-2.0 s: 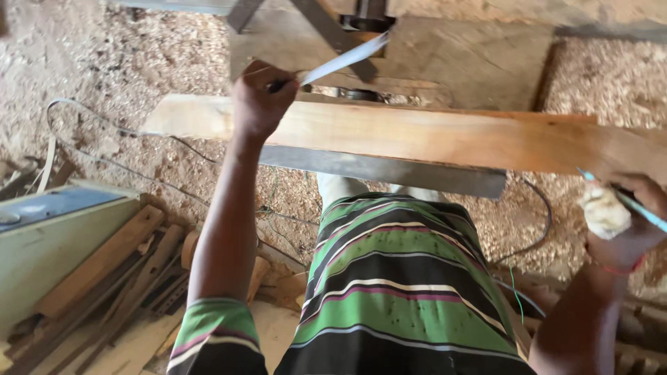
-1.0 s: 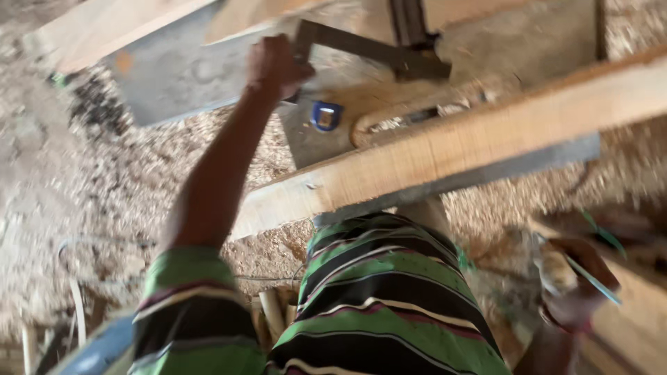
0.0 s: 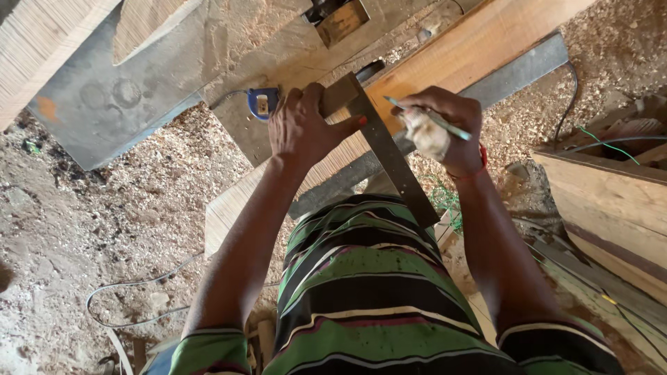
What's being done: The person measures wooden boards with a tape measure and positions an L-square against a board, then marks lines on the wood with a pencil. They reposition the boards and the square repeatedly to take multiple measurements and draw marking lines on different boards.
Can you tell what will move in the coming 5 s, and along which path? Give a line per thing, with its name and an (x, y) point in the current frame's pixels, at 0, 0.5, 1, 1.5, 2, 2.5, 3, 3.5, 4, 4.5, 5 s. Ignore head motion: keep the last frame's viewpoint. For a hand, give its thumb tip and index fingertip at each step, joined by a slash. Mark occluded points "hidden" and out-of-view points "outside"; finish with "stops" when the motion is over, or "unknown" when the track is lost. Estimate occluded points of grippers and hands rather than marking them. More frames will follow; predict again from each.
metal L-square: (381, 140) (381, 138) (381, 136) (382, 141) (383, 139) (513, 57) outside outside outside outside outside
light blue pencil: (429, 118) (411, 112) (422, 140) (413, 125) (423, 72) (643, 93) (621, 2) outside outside (601, 4) outside
left hand: (365, 128)/(323, 99) (370, 122)/(323, 99) (373, 122)/(326, 101) (367, 125)/(325, 107) (357, 126)/(317, 112) (457, 64)/(407, 52) (519, 31)/(464, 14) (530, 30)/(467, 20) (525, 27)/(469, 17) (524, 28)/(470, 14) outside/(418, 16)
right hand: (408, 113)/(402, 99) (389, 113)/(391, 96) (395, 147)/(401, 135) (380, 125)/(385, 117) (405, 99)/(399, 101) (621, 82)/(597, 78) (580, 4)/outside (570, 8)/outside (549, 23)/(551, 15) (570, 32)/(575, 18) outside

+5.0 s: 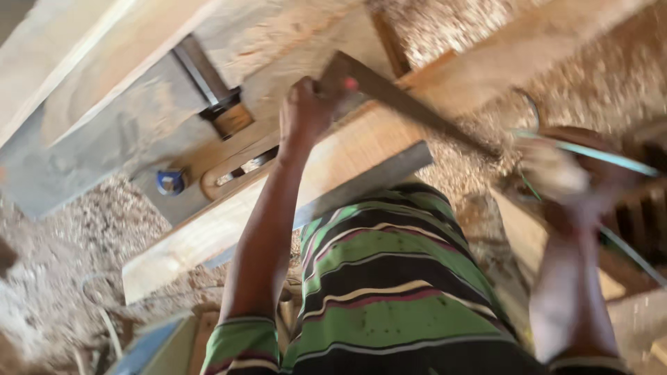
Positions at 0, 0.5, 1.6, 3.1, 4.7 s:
metal L-square: (394, 98) (291, 34) (282, 55) stops
light blue pencil: (589, 152) (485, 104) (411, 120) outside (446, 87)
short reddish wooden board: hidden hidden outside outside (295, 175)
long pale wooden board: (52, 57) (52, 57) (190, 11) (259, 1) (91, 132)
left hand: (347, 87)/(320, 99) (291, 83)/(278, 97) (122, 87)/(54, 52) (170, 43)/(131, 17) (227, 242)/(213, 223)
right hand: (535, 153)/(545, 144) (452, 121)/(458, 100) (394, 129)/(386, 102) outside (440, 105)/(448, 80)

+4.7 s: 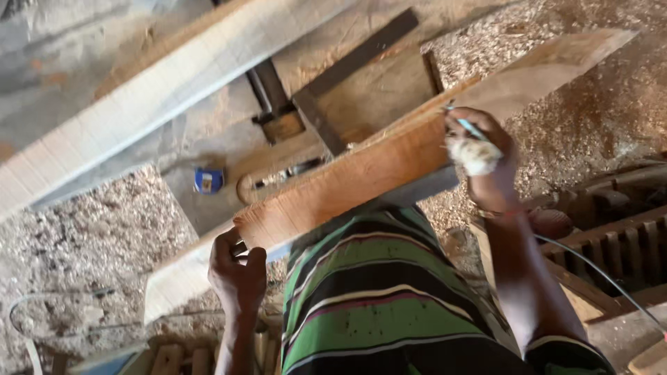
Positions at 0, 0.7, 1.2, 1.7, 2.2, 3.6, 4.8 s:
blue tape measure: (208, 180) (208, 180) (230, 163) (242, 251) (295, 256) (242, 253) (232, 262)
light blue pencil: (466, 124) (358, 174) (343, 171) (373, 248) (391, 210) (467, 129) (499, 165)
short reddish wooden board: (344, 182) (323, 205) (330, 193) (334, 199) stops
left hand: (252, 247)/(240, 227) (197, 238)/(182, 223) (231, 164)/(232, 142) (249, 239)/(247, 222) (314, 251)/(293, 244) (262, 239)/(250, 239) (247, 248)/(240, 251)
right hand: (459, 139)/(468, 119) (366, 205)/(346, 167) (363, 192)/(326, 164) (358, 255)/(347, 239) (359, 221)/(359, 212) (441, 137)/(442, 130) (467, 162)/(464, 153)

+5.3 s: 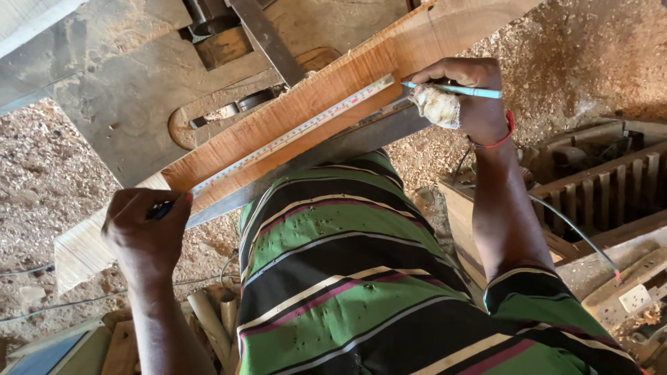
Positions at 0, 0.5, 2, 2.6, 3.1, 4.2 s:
blue tape measure: (159, 209) (159, 209) (161, 203) (146, 195) (165, 188) (90, 150)
light blue pencil: (454, 90) (454, 84) (451, 93) (243, 168) (248, 160) (444, 111)
left hand: (186, 196)/(174, 200) (185, 195)/(176, 201) (187, 191)/(178, 196) (186, 164)/(184, 164) (196, 163)/(195, 163) (136, 115)/(101, 100)
right hand: (414, 95)/(415, 80) (416, 82)/(417, 73) (411, 92)/(414, 82) (220, 186)/(215, 177) (231, 177)/(216, 168) (414, 109)/(417, 96)

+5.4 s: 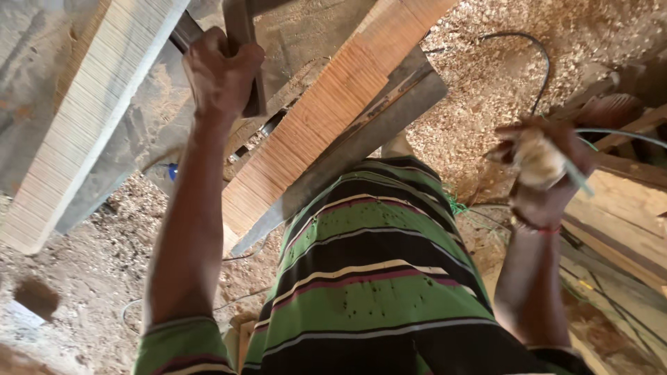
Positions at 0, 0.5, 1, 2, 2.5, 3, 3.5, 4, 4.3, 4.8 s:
metal L-square: (242, 31) (365, 101) (380, 99) (384, 91) (381, 92) (375, 98) (374, 101) (289, 36) (178, 126) (251, 159)
light blue pencil: (568, 167) (474, 109) (445, 86) (399, 52) (412, 74) (346, 12) (334, 8) (574, 57) (332, 119) (306, 165)
left hand: (249, 50)/(241, 55) (305, 62)/(298, 55) (363, 83)/(314, 55) (365, 70)/(320, 55) (360, 69)/(314, 54) (348, 73)/(310, 58) (346, 74)/(309, 61) (233, 46)/(240, 63) (229, 165)/(223, 151) (302, 187)/(308, 177)
right hand: (540, 147)/(520, 126) (415, 66)/(464, 82) (466, 80)/(414, 51) (381, 66)/(377, 43) (391, 87)/(385, 63) (346, 29)/(344, 18) (331, 31)/(332, 28) (534, 67)/(540, 26) (330, 167)/(306, 109) (318, 185)/(290, 172)

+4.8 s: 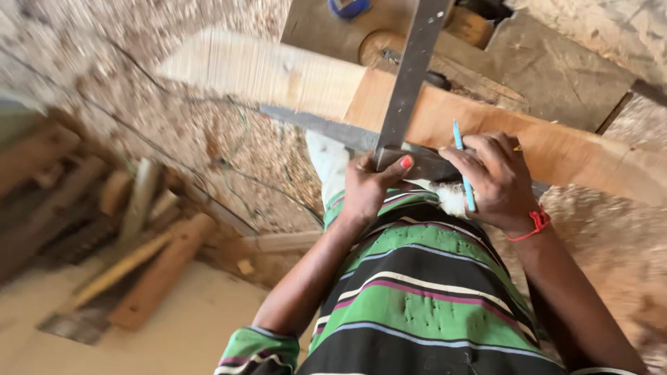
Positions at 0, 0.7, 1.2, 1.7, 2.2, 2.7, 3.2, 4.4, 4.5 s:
metal L-square: (406, 92) (409, 88) (411, 73) (406, 91) (406, 95) (410, 82) (410, 67) (483, 34) (481, 24)
light blue pencil: (464, 167) (503, 143) (420, 95) (423, 55) (416, 52) (399, 82) (383, 136) hidden hidden
left hand: (406, 160)/(408, 157) (400, 136)/(395, 148) (401, 136)/(396, 146) (399, 136)/(395, 148) (401, 139)/(397, 149) (402, 140)/(395, 153) (394, 137)/(392, 145) outside outside
right hand: (440, 184)/(446, 154) (468, 146)/(464, 130) (394, 116)/(394, 107) (390, 79)/(393, 73) (385, 73)/(389, 64) (376, 91)/(382, 88) (375, 129)/(375, 115) (637, 161)/outside (646, 122)/outside

